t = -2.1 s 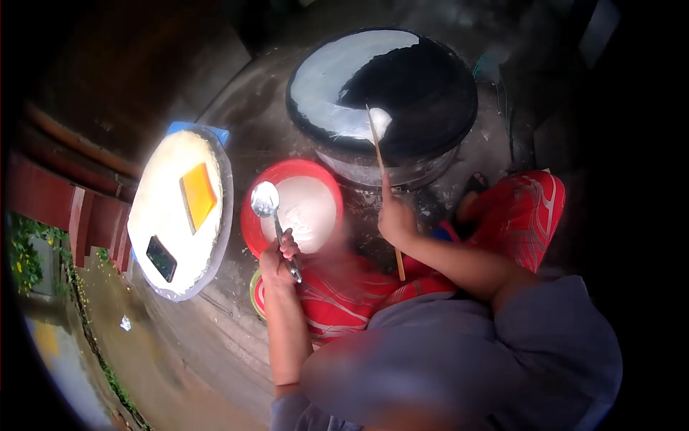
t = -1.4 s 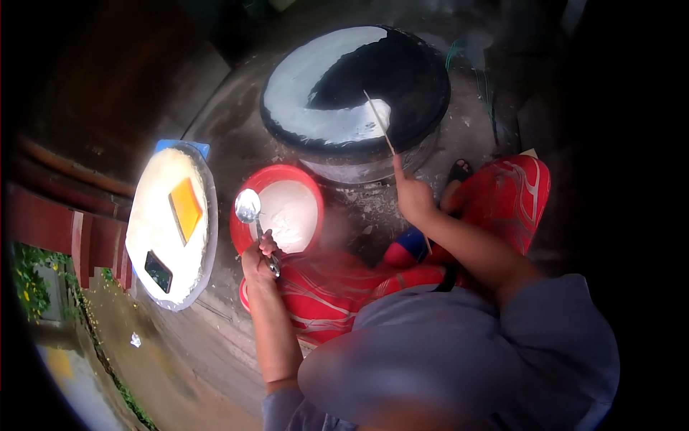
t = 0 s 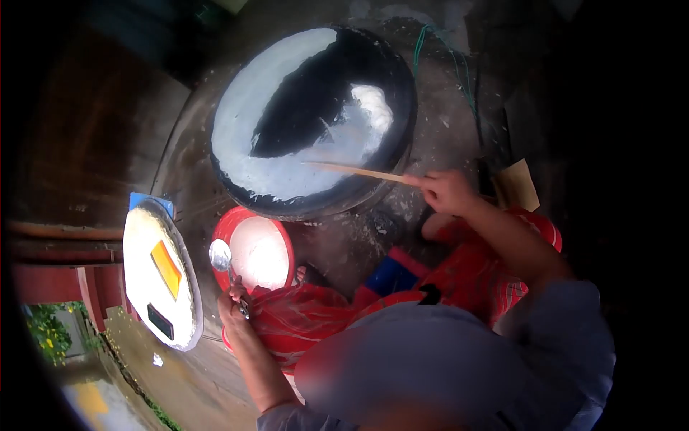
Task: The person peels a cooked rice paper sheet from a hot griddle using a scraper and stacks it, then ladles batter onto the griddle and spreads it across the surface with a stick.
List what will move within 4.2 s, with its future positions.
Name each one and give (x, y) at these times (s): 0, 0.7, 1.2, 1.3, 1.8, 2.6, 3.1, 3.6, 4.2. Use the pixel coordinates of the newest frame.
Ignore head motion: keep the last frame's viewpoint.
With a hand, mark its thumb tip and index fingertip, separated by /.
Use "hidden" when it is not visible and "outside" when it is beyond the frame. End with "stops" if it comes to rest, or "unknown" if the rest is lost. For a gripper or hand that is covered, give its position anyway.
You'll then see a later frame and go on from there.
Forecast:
long wooden spreading stick: (388, 177) (398, 68) (379, 59) (392, 65) (400, 39) (376, 52) (368, 83) (325, 104) (308, 134)
metal ladle: (229, 273) (227, 266) (224, 261) (222, 261) (219, 253) (223, 253) (223, 266) stops
left hand: (232, 282)/(233, 280) (228, 275)/(230, 272) (228, 271)/(229, 268) (227, 272)/(228, 269) (225, 266)/(227, 262) (229, 270)/(231, 266) (228, 278)/(231, 275) stops
right hand: (429, 179)/(413, 163) (429, 85)/(410, 71) (411, 67)/(394, 52) (434, 73)/(413, 61) (425, 49)/(405, 37) (390, 68)/(383, 62) (382, 96)/(376, 90) (346, 110)/(338, 107) (327, 129)/(318, 126)

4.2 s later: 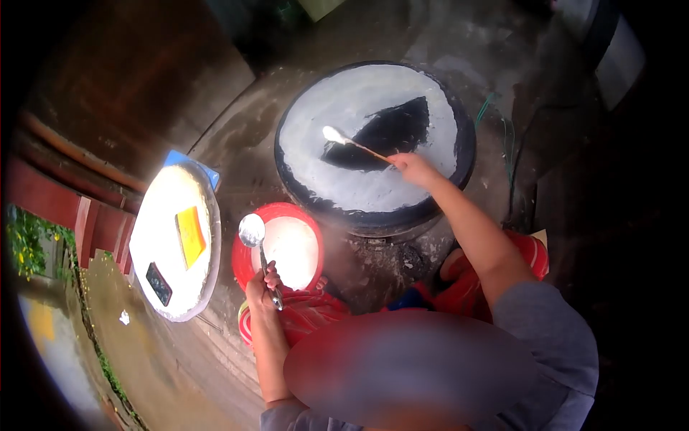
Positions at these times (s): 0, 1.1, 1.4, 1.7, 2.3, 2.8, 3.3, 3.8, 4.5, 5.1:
long wooden spreading stick: (382, 158) (413, 151) (423, 148) (424, 158) (451, 158) (475, 150) (439, 164) (388, 189) (417, 202) (426, 193)
right hand: (400, 160)/(392, 155) (431, 178)/(424, 161) (439, 171)/(435, 156) (435, 183)/(432, 168) (462, 174)/(461, 162) (476, 165)/(469, 160) (448, 178)/(443, 169) (403, 196)/(395, 188) (425, 227)/(420, 204) (436, 215)/(433, 196)

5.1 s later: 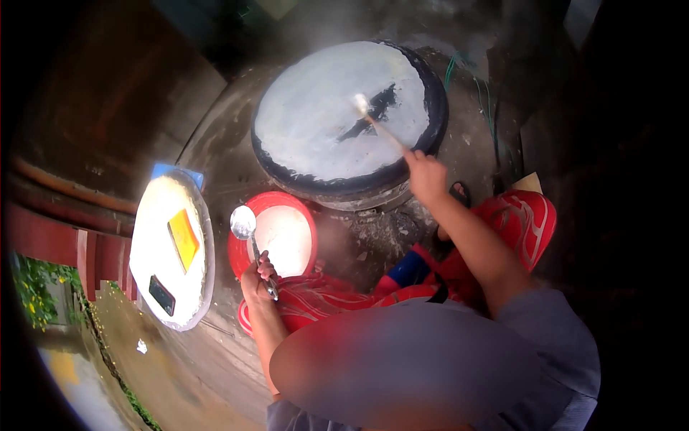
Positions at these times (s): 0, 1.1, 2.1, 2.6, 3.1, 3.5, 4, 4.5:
long wooden spreading stick: (402, 148) (451, 128) (397, 168) (385, 177) (365, 182) (384, 191) (414, 168) (399, 166)
metal ladle: (253, 246) (252, 248) (297, 228) (310, 212) (317, 186) (281, 183) (244, 263) (275, 247)
left hand: (257, 259)/(262, 256) (253, 261)/(262, 256) (293, 262)/(310, 253) (309, 238)/(324, 237) (320, 206)/(333, 201) (275, 220)/(291, 195) (237, 280)/(245, 276) (264, 273)/(270, 268)
right hand: (416, 168)/(409, 150) (464, 143)/(455, 134) (412, 182)/(405, 170) (400, 188)/(393, 178) (382, 196)/(375, 183) (391, 204)/(389, 194) (423, 187)/(420, 162) (415, 193)/(410, 167)

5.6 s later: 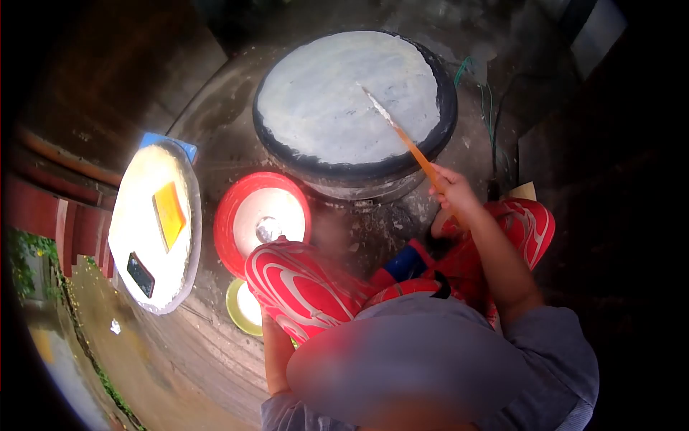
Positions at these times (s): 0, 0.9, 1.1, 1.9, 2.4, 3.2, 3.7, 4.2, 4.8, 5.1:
long wooden spreading stick: (420, 158) (400, 163) (394, 165) (443, 168) (442, 173) (433, 152) (257, 266) (265, 279) (260, 272) (255, 276)
left hand: (261, 269)/(268, 264) (266, 282)/(273, 277) (268, 285)/(274, 280) (271, 283)/(278, 277) (271, 286)/(278, 279) (267, 293)/(272, 286) (287, 319)/(277, 320) (282, 325)/(291, 325) (276, 320)/(284, 320) (267, 331)/(273, 334)
right hand: (436, 177)/(428, 166) (418, 181)/(412, 168) (409, 185)/(402, 167) (453, 198)/(451, 180) (455, 195)/(451, 182) (444, 200)/(447, 167) (267, 266)/(245, 261) (258, 283)/(256, 282) (251, 273)/(254, 275) (251, 278)/(247, 280)

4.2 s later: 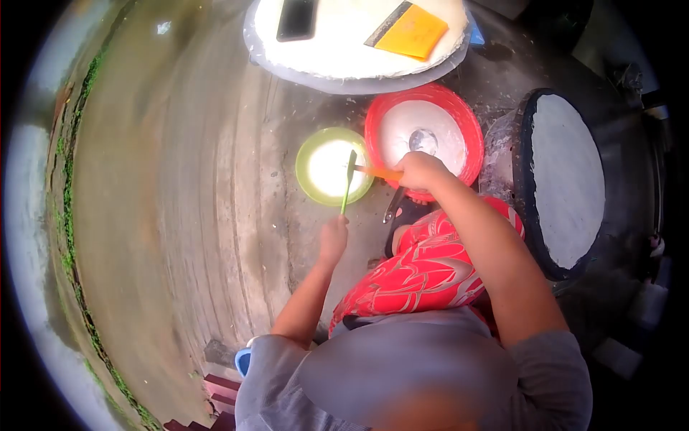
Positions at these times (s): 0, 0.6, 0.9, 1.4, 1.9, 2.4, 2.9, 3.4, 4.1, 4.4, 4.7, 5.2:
long wooden spreading stick: (392, 176) (395, 166) (400, 168) (412, 154) (479, 166) (458, 165) stops
small green spatula: (348, 183) (335, 176) (329, 179) (332, 178) (336, 174) (326, 191) stops
yellow scraper with metal blade: (408, 31) (408, 31) (408, 31) (408, 31) (408, 31) (412, 33) (477, 41) (571, 248) (609, 233) (613, 189) (594, 126) (513, 111)
left hand: (341, 216)/(345, 223) (332, 200)/(333, 206) (323, 202)/(319, 208) (328, 204)/(334, 212) (354, 191)/(346, 176) (423, 62)/(421, 52) (490, 51)/(496, 49) (561, 226)/(589, 209) (540, 210)/(546, 181) (534, 204)/(533, 174) (544, 187)/(541, 157) (540, 200)/(544, 164)
right hand: (406, 181)/(398, 175) (411, 167)/(403, 168) (421, 179)/(409, 171) (444, 154)/(428, 150) (480, 195)/(486, 177) (466, 238)/(463, 228) (524, 245)/(541, 224) (583, 263)/(592, 259) (614, 234)/(621, 242) (619, 197)/(626, 194) (605, 134)/(609, 124) (545, 106)/(537, 89)

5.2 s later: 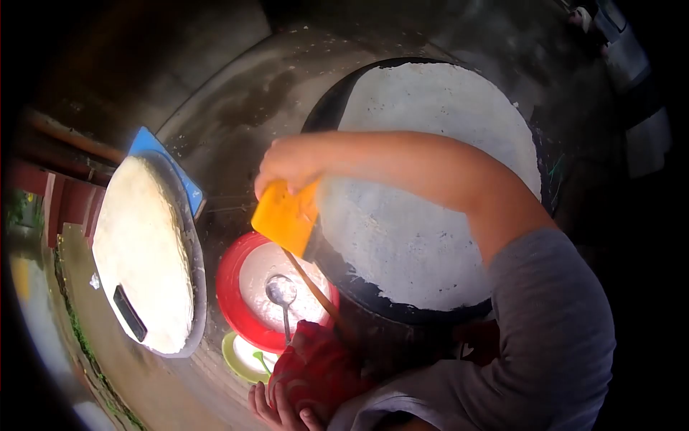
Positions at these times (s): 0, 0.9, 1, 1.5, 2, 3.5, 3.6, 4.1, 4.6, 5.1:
yellow scraper with metal blade: (289, 218) (547, 236) (531, 261) (437, 355) (423, 316) (405, 302) (403, 281) (460, 349) (481, 361) (467, 346)
round white rice paper sheet: (431, 199) (431, 199) (431, 199) (431, 199) (431, 199) (457, 162) (459, 161) (461, 192) (439, 203) (415, 222)
left hand: (311, 406)/(277, 387) (298, 430)/(282, 416) (302, 430)/(287, 416) (312, 430)/(301, 420) (379, 390)/(392, 388) (433, 230)/(428, 219) (437, 229)/(432, 218) (416, 317)/(434, 315) (381, 328)/(394, 324) (327, 300)/(323, 298)
right hand: (292, 192)/(262, 196) (557, 248)/(566, 239) (542, 273)/(555, 263) (458, 376)/(472, 360) (459, 352)/(454, 347) (428, 342)/(424, 337) (428, 322)/(425, 317) (487, 376)/(491, 367) (505, 386)/(512, 365) (514, 339)/(504, 327)

